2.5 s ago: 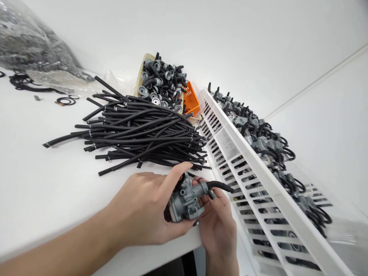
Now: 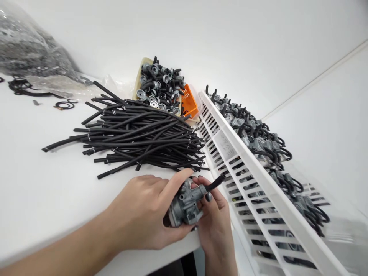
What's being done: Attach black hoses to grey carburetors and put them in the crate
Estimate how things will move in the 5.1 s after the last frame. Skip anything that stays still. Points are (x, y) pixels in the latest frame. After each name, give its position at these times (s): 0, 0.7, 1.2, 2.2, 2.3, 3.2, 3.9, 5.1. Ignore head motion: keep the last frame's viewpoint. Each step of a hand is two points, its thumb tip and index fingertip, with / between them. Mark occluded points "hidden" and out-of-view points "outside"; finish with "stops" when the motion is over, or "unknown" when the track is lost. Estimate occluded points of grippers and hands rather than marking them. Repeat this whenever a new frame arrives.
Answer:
right hand: (204, 189)/(200, 179) (211, 193)/(203, 180) (204, 192)/(202, 180) (207, 194)/(202, 182) (206, 194)/(202, 183) (211, 196)/(201, 181) (205, 192)/(202, 182) (206, 193)/(204, 182)

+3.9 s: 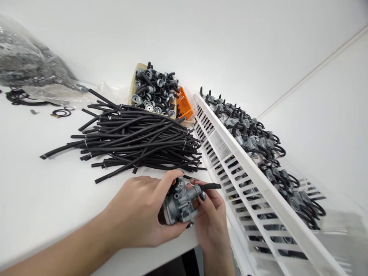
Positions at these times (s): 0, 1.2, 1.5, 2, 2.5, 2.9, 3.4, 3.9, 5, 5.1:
grey carburetor with short black rubber tube: (180, 203) (180, 201) (178, 200) (178, 201) (177, 200) (177, 200) (177, 204) (181, 209) stops
left hand: (180, 213)/(184, 175) (179, 211)/(183, 174) (179, 211)/(182, 174) (181, 215)/(185, 180) (185, 213)/(183, 179) (181, 214)/(185, 180) (179, 217)/(185, 182) (180, 219)/(190, 186) stops
right hand: (200, 191)/(197, 182) (201, 192)/(199, 182) (199, 191)/(198, 180) (196, 190)/(193, 182) (202, 192)/(194, 181) (199, 190)/(193, 184) (200, 197)/(196, 184) (199, 201)/(200, 193) (201, 205)/(201, 196) (201, 205)/(198, 190)

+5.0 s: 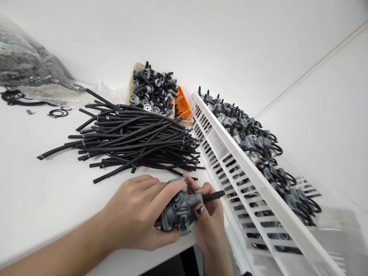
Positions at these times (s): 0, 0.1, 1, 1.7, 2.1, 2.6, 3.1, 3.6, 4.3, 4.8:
grey carburetor with short black rubber tube: (179, 210) (179, 210) (179, 209) (178, 208) (179, 207) (180, 210) (179, 210) (177, 209) (171, 226) (171, 216)
left hand: (178, 218)/(186, 186) (179, 219)/(186, 186) (179, 220)/(186, 184) (177, 218)/(185, 183) (178, 218)/(186, 182) (180, 220)/(186, 186) (179, 220)/(185, 186) (180, 226)/(187, 186) (175, 223)/(183, 187) (175, 219)/(179, 173)
right hand: (199, 204)/(200, 195) (200, 204)/(197, 189) (198, 196)/(197, 194) (196, 196)/(196, 194) (200, 198)/(195, 187) (199, 197)/(196, 193) (202, 200)/(194, 192) (213, 194)/(202, 181) (214, 200)/(201, 202) (210, 187)/(199, 174)

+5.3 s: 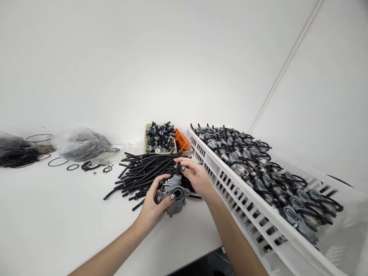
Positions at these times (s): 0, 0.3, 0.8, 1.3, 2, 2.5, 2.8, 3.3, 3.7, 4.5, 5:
grey carburetor with short black rubber tube: (173, 195) (166, 189) (163, 185) (164, 187) (164, 188) (161, 182) (160, 182) (165, 189) (164, 188) (131, 159) (119, 158)
left hand: (174, 193)/(170, 177) (164, 187)/(164, 172) (164, 185)/(161, 167) (163, 188)/(162, 169) (164, 187)/(162, 169) (161, 184)/(156, 166) (161, 183)/(156, 166) (165, 191)/(164, 172) (163, 190)/(162, 170) (112, 154)/(131, 150) (98, 150)/(119, 149)
right hand: (181, 167)/(176, 167) (170, 159)/(169, 161) (168, 160)/(162, 160) (170, 163)/(164, 166) (171, 162)/(164, 165) (178, 156)/(168, 150) (174, 160)/(166, 155) (171, 165)/(167, 168) (171, 164)/(166, 165) (177, 156)/(174, 154) (170, 166)/(165, 169)

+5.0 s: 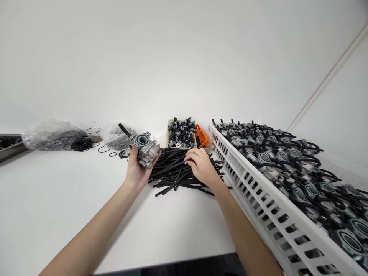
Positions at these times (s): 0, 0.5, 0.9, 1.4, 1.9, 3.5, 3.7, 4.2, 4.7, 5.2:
grey carburetor with short black rubber tube: (145, 149) (148, 152) (150, 154) (143, 152) (161, 160) outside outside (312, 154) (310, 156) (306, 155)
long black rubber hose: hidden (218, 149) (225, 138) hidden hidden hidden hidden hidden hidden hidden
right hand: (189, 160)/(185, 163) (196, 148)/(193, 148) (196, 148)/(191, 149) (192, 162)/(193, 153) (168, 178)/(177, 145) outside outside (318, 162)/(314, 146) (317, 162)/(312, 148) (315, 157)/(308, 149)

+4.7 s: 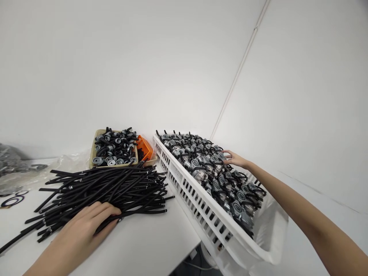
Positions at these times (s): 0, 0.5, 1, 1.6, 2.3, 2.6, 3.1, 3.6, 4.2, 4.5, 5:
right hand: (223, 162)/(220, 153) (222, 159)/(219, 154) (224, 164)/(220, 155) (221, 158)/(218, 153) (222, 161)/(219, 154) (223, 156)/(222, 149) (217, 169)/(212, 154) (219, 166)/(214, 155) (221, 165)/(219, 155) (237, 158)/(236, 156) unknown

